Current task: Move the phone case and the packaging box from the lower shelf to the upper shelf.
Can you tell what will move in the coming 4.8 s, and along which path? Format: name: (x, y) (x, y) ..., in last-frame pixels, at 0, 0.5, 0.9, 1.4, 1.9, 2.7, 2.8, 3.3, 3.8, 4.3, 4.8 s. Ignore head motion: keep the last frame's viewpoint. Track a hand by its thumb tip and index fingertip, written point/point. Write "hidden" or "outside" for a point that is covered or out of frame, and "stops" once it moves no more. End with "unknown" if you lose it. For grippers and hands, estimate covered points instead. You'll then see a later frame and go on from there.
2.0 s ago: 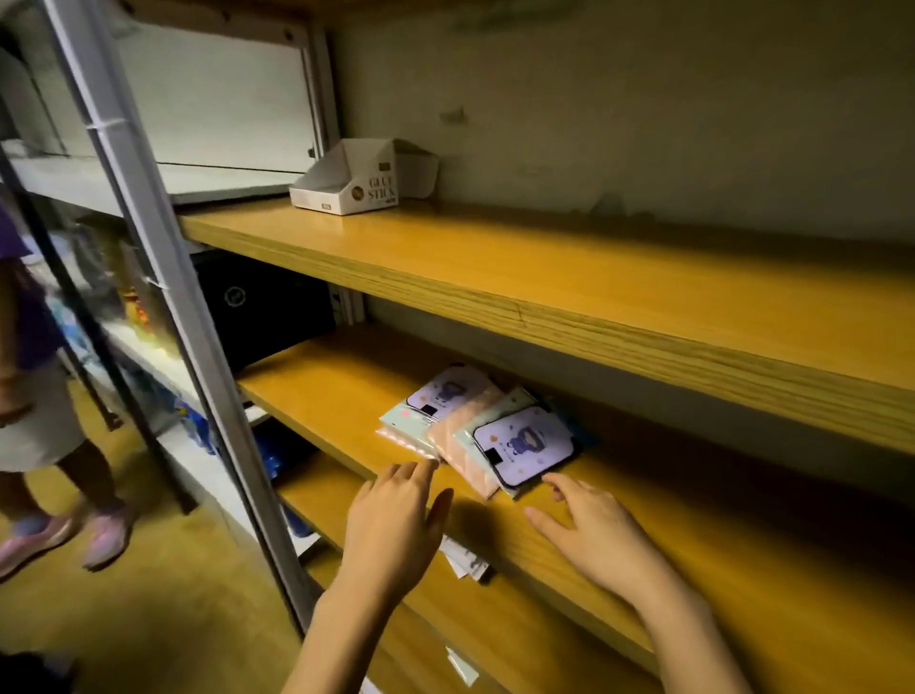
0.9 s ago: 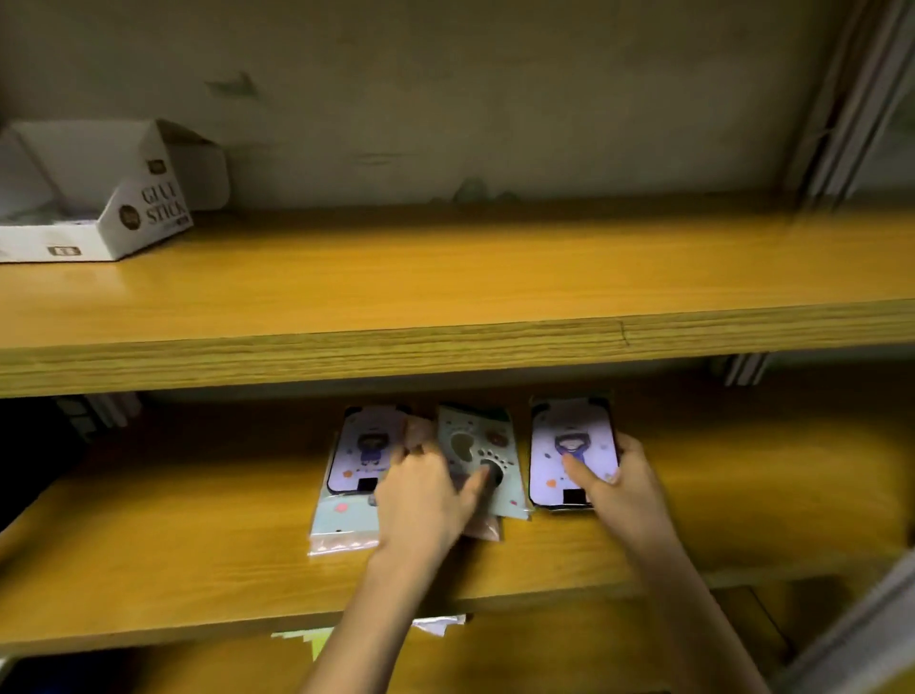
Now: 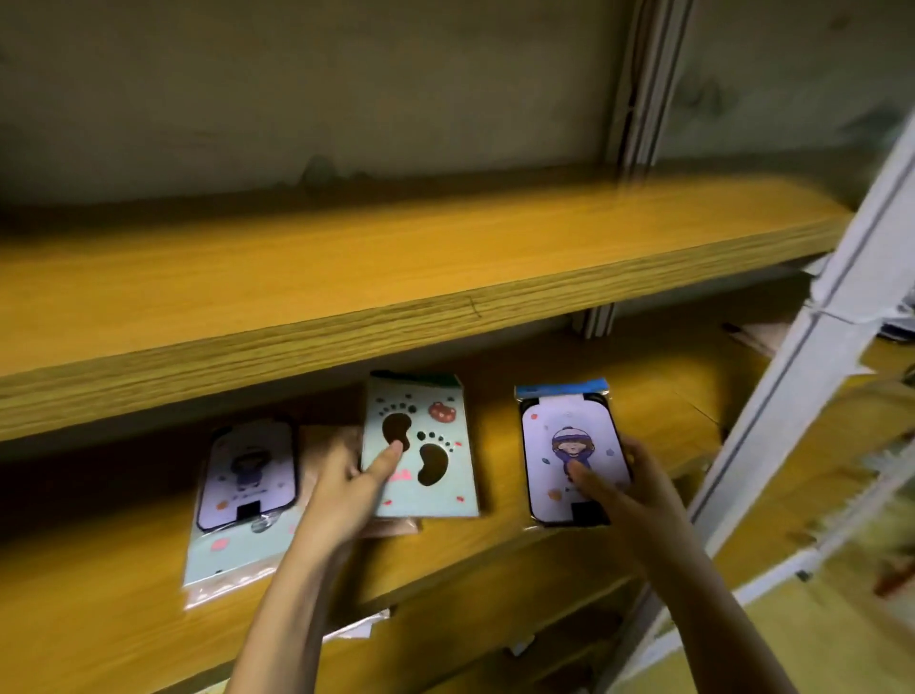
purple cartoon phone case: (573, 455) (804, 481) outside outside outside (881, 319) stops
footprint package with red bear: (419, 446) (631, 458) (913, 493) outside outside (904, 300) outside outside outside outside hidden
left hand: (405, 442)/(391, 430) (626, 457)/(608, 436) outside/(887, 457) outside outside/(903, 304) outside/(896, 289) outside/(914, 286) outside outside outside outside
right hand: (572, 465)/(587, 432) (806, 496)/(822, 460) outside outside outside (911, 305)/(895, 289) outside/(904, 284) outside outside outside outside

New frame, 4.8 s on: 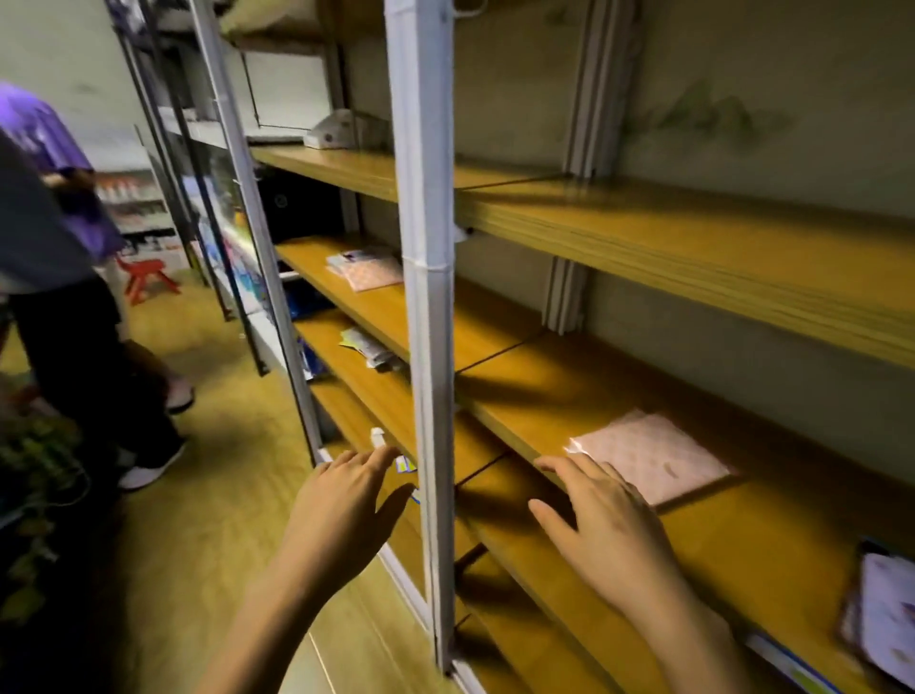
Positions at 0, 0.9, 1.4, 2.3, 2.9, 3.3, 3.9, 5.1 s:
purple cartoon phone case: (353, 256) (353, 256) (353, 256) (374, 258) (347, 239) (332, 231) (342, 242) (387, 388)
pink quilted case: (375, 272) (375, 272) (375, 272) (360, 261) (366, 262) (366, 271) (362, 289) (351, 497)
left hand: (418, 481)/(404, 444) (273, 308)/(272, 296) (318, 268)/(319, 262) (364, 254)/(364, 256) (341, 230)/(340, 227) (327, 227)/(320, 221) (334, 237)/(331, 235) (362, 369)/(374, 371)
right hand: (525, 485)/(522, 438) (313, 306)/(323, 291) (351, 279)/(364, 269) (359, 260)/(383, 259) (352, 256)/(398, 265) (353, 264)/(405, 268) (368, 281)/(390, 291) (343, 491)/(377, 514)

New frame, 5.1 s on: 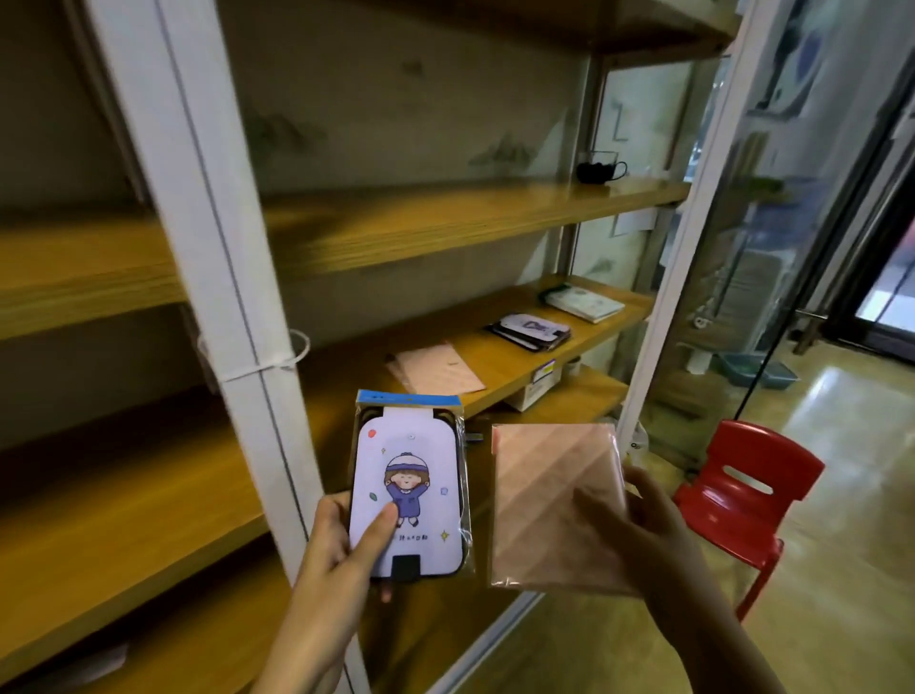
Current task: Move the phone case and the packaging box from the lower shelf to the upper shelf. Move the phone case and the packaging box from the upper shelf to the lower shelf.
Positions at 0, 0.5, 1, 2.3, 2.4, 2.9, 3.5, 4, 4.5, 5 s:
purple cartoon phone case: (409, 488) (544, 358) (542, 314) (528, 321) stops
pink quilted case: (559, 507) (634, 375) (625, 318) (435, 363) stops
left hand: (396, 501)/(382, 500) (537, 361)/(531, 357) (537, 319)/(534, 319) (437, 355)/(402, 372) (426, 362)/(390, 379) (410, 437)/(381, 450) outside unknown
right hand: (575, 492)/(585, 464) (640, 375)/(655, 353) (626, 314)/(629, 305) (444, 349)/(441, 341) (443, 357)/(440, 346) (437, 380)/(401, 366) (292, 600)/(206, 614) outside outside outside

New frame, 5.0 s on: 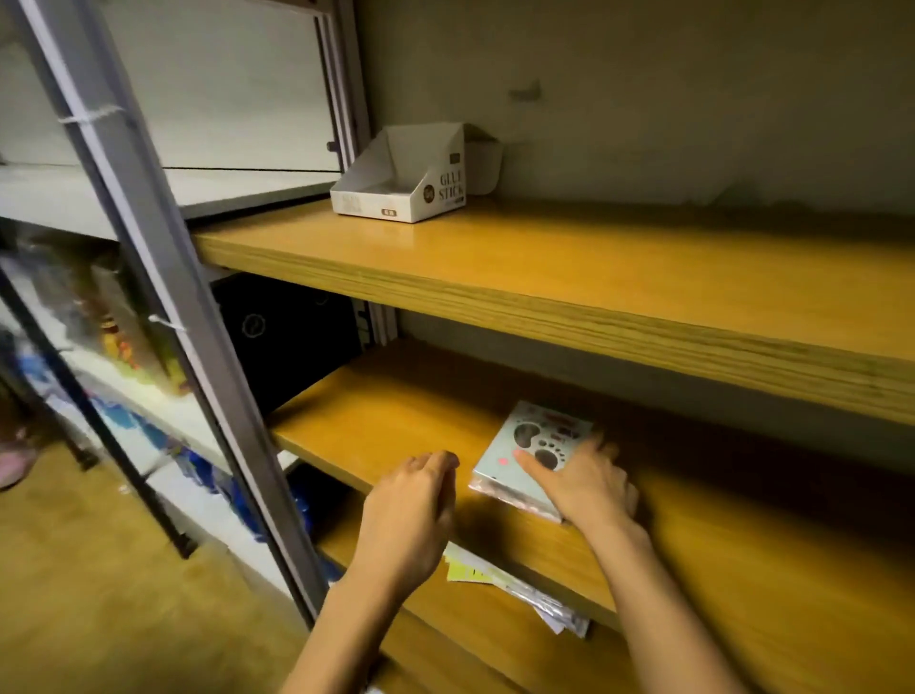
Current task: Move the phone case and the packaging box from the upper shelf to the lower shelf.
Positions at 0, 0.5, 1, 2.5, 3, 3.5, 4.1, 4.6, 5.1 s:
Happy Day footprint package: (533, 452) (574, 469) (661, 516) hidden hidden hidden hidden hidden hidden
footprint package with orange label: hidden (500, 439) (531, 456) hidden hidden hidden hidden hidden hidden
left hand: (457, 462)/(465, 447) (472, 420)/(479, 410) (554, 475)/(506, 427) unknown
right hand: (515, 447)/(596, 425) (567, 470)/(591, 472) (662, 522)/(672, 523) unknown

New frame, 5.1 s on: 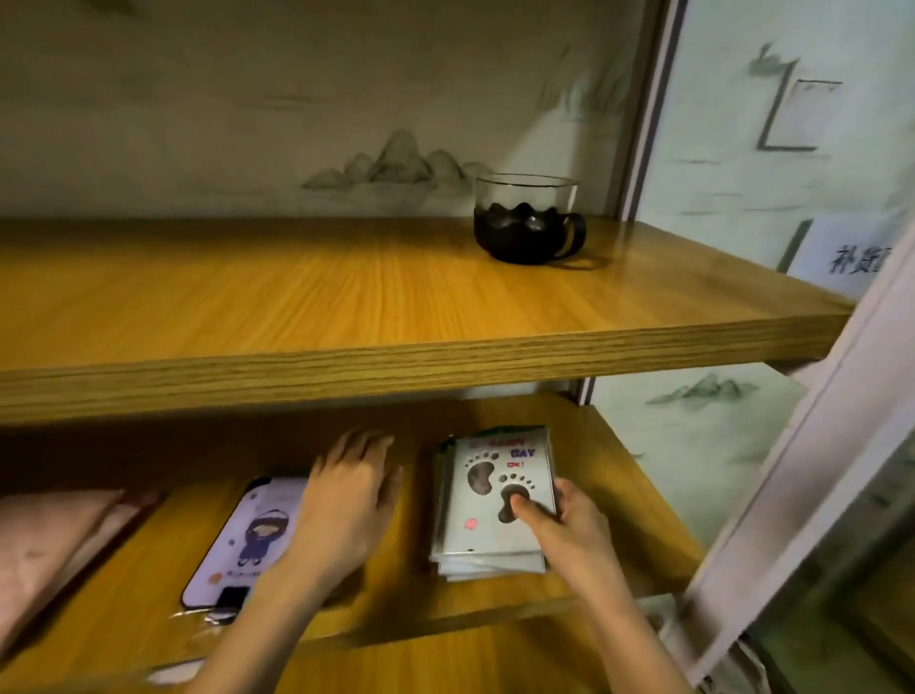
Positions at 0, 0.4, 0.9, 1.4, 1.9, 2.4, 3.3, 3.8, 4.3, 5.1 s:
left hand: (400, 459)/(394, 422) (330, 522)/(311, 482) outside unknown
right hand: (508, 495)/(527, 484) (477, 513)/(483, 451) outside/(93, 666) unknown

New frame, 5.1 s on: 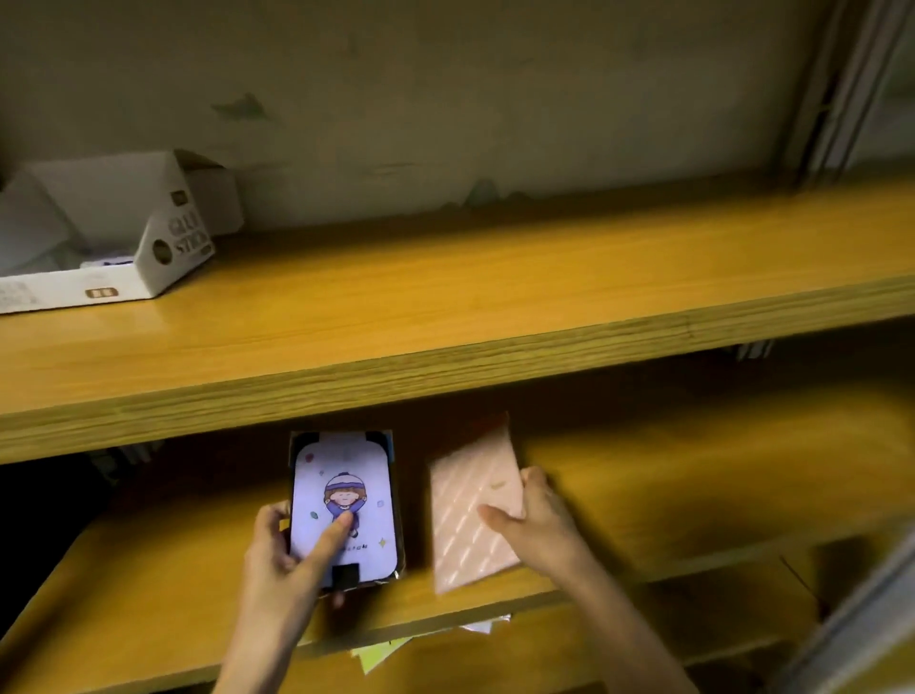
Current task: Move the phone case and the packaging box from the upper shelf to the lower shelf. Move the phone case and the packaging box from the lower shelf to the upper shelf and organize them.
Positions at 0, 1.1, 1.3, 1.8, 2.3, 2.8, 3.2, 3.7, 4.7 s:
purple cartoon phone case: (345, 509) outside outside outside outside outside outside outside outside
pink quilted case: (478, 505) outside outside outside outside outside outside outside outside
left hand: (349, 518)/(322, 511) outside outside outside outside outside outside outside outside
right hand: (482, 500)/(514, 467) outside outside outside outside outside outside outside outside

